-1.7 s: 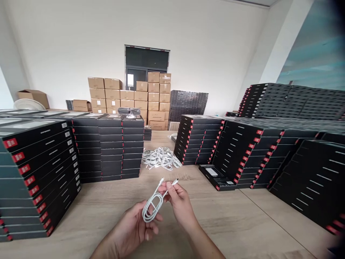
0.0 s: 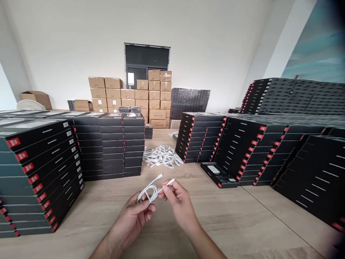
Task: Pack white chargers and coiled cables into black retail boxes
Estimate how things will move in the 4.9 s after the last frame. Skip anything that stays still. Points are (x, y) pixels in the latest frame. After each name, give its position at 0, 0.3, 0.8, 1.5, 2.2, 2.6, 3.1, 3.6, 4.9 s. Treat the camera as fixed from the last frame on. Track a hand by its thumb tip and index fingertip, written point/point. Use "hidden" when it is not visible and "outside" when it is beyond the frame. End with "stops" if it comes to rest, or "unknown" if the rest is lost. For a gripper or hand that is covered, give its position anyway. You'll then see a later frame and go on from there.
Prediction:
coiled white cable: (148, 194) (147, 193) (145, 195) (147, 197) (152, 196) (148, 197) (146, 197) (157, 200) (152, 204)
left hand: (151, 199)/(150, 195) (150, 196)/(150, 195) (147, 198)/(147, 195) (147, 199)/(148, 194) (149, 193)/(153, 194) (147, 192)/(149, 195) (146, 194)/(147, 199) (152, 196)/(154, 208) (156, 206)/(154, 207)
right hand: (163, 185)/(161, 187) (161, 186)/(160, 193) (157, 187)/(155, 195) (158, 188)/(155, 195) (163, 183)/(161, 188) (157, 188)/(155, 194) (157, 189)/(158, 180) (164, 182)/(160, 184) (162, 199)/(160, 199)

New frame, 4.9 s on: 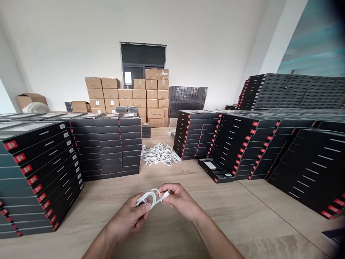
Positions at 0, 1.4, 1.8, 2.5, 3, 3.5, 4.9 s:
coiled white cable: (150, 199) (146, 192) (148, 195) (145, 194) (147, 193) (143, 193) (140, 190)
left hand: (153, 202)/(152, 202) (141, 198)/(142, 198) (153, 197)/(149, 201) (153, 195)/(147, 200) (152, 195)/(145, 200) (150, 194)/(143, 200) (141, 188)/(141, 191)
right hand: (159, 194)/(157, 194) (152, 187)/(152, 186) (153, 185)/(154, 185) (151, 190)/(152, 188) (152, 190)/(151, 187) (150, 190)/(149, 189) (147, 187)/(148, 183)

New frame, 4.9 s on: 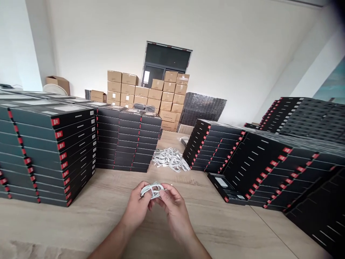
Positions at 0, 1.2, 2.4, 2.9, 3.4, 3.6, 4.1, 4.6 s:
coiled white cable: (152, 191) (153, 197) (154, 199) (153, 202) (152, 206) (154, 216) (159, 213) (181, 204)
left hand: (153, 189)/(152, 191) (157, 203)/(155, 205) (159, 195)/(157, 201) (157, 196)/(156, 201) (159, 197)/(158, 200) (163, 203)/(163, 203) (166, 201)/(166, 204) (168, 203)/(166, 211)
right hand: (161, 190)/(161, 186) (160, 196)/(157, 189) (164, 198)/(159, 200) (166, 211)/(163, 214) (164, 196)/(159, 188) (162, 202)/(157, 198) (163, 191)/(158, 187) (187, 182)/(181, 188)

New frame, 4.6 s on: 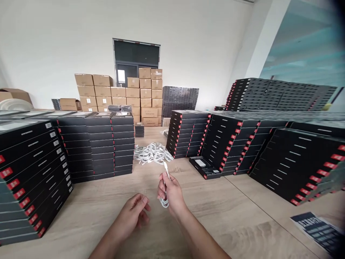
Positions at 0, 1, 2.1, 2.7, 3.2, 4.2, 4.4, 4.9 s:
coiled white cable: (164, 193) (173, 197) (173, 197) (173, 197) (173, 197) (171, 198) (158, 188) (135, 194)
black retail box: (204, 168) (200, 167) (121, 191) (122, 204) (116, 200) (90, 213) stops
clear plastic tray with white charger: hidden hidden hidden (136, 205) (135, 192) (133, 190) (130, 187) (126, 184)
left hand: (149, 196)/(150, 204) (144, 198)/(143, 206) (131, 188)/(113, 168) (126, 211)/(139, 187) (127, 200)/(130, 176) (134, 187)/(133, 184) (130, 184)/(130, 181) (133, 188)/(129, 181)
right hand: (163, 171)/(160, 178) (197, 173)/(200, 169) (122, 218)/(119, 197) (144, 203)/(137, 188) (138, 192)/(138, 193) (167, 193)/(172, 190) (158, 180)/(159, 180) (143, 186)/(141, 185)

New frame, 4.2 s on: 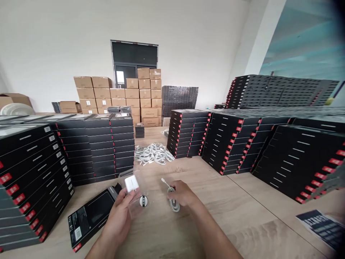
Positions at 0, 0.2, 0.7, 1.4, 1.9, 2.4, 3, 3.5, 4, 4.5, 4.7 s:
coiled white cable: (173, 199) (160, 189) (137, 196) (137, 202) (135, 198) (139, 197) (139, 202) (137, 203) (138, 204) (140, 205) (141, 204)
clear plastic tray with white charger: (135, 192) (131, 189) (127, 186) (131, 188) (127, 186) (128, 187) (132, 189) (129, 188) (131, 189) (134, 190) (134, 190)
left hand: (135, 189)/(134, 186) (131, 186)/(131, 183) (135, 190)/(131, 183) (136, 194)/(133, 182) (127, 193)/(127, 174) (131, 194)/(127, 174) (136, 198)/(133, 175) (134, 200)/(133, 178) (138, 198)/(135, 175) (140, 199)/(138, 176) (140, 200)/(138, 176)
right hand: (169, 194)/(174, 192) (160, 182)/(161, 181) (144, 188)/(142, 187) (141, 192)/(136, 185) (145, 184)/(144, 183) (149, 181)/(149, 181) (144, 187)/(147, 185) (141, 197)/(143, 188) (141, 190)/(146, 191) (144, 186)/(141, 187) (147, 184)/(148, 174)

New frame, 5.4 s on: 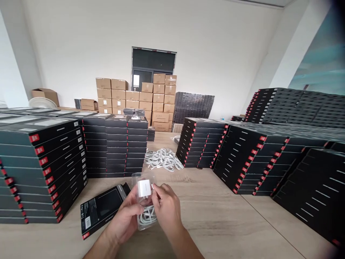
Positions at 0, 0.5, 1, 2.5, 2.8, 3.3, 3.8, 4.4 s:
coiled white cable: (147, 214) (139, 211) (142, 210) (143, 231) (153, 186) (142, 183) (139, 200) (152, 199)
black retail box: (102, 209) (102, 209) (102, 209) (102, 209) (107, 205) (116, 203) (124, 202) (148, 205)
clear plastic tray with white charger: (145, 199) (137, 196) (139, 195) (147, 212) (161, 182) (153, 180) (146, 193) (158, 187)
left hand: (145, 211)/(150, 182) (137, 207)/(142, 179) (137, 207)/(141, 179) (140, 210)/(147, 188) (125, 202)/(124, 187) (131, 205)/(136, 177) (133, 211)/(139, 175) (154, 220)/(142, 175)
right hand: (157, 190)/(151, 185) (152, 202)/(145, 182) (154, 197)/(146, 182) (160, 190)/(158, 180) (174, 182)/(175, 177) (165, 184)/(171, 175) (172, 182)/(163, 176) (168, 186)/(163, 178)

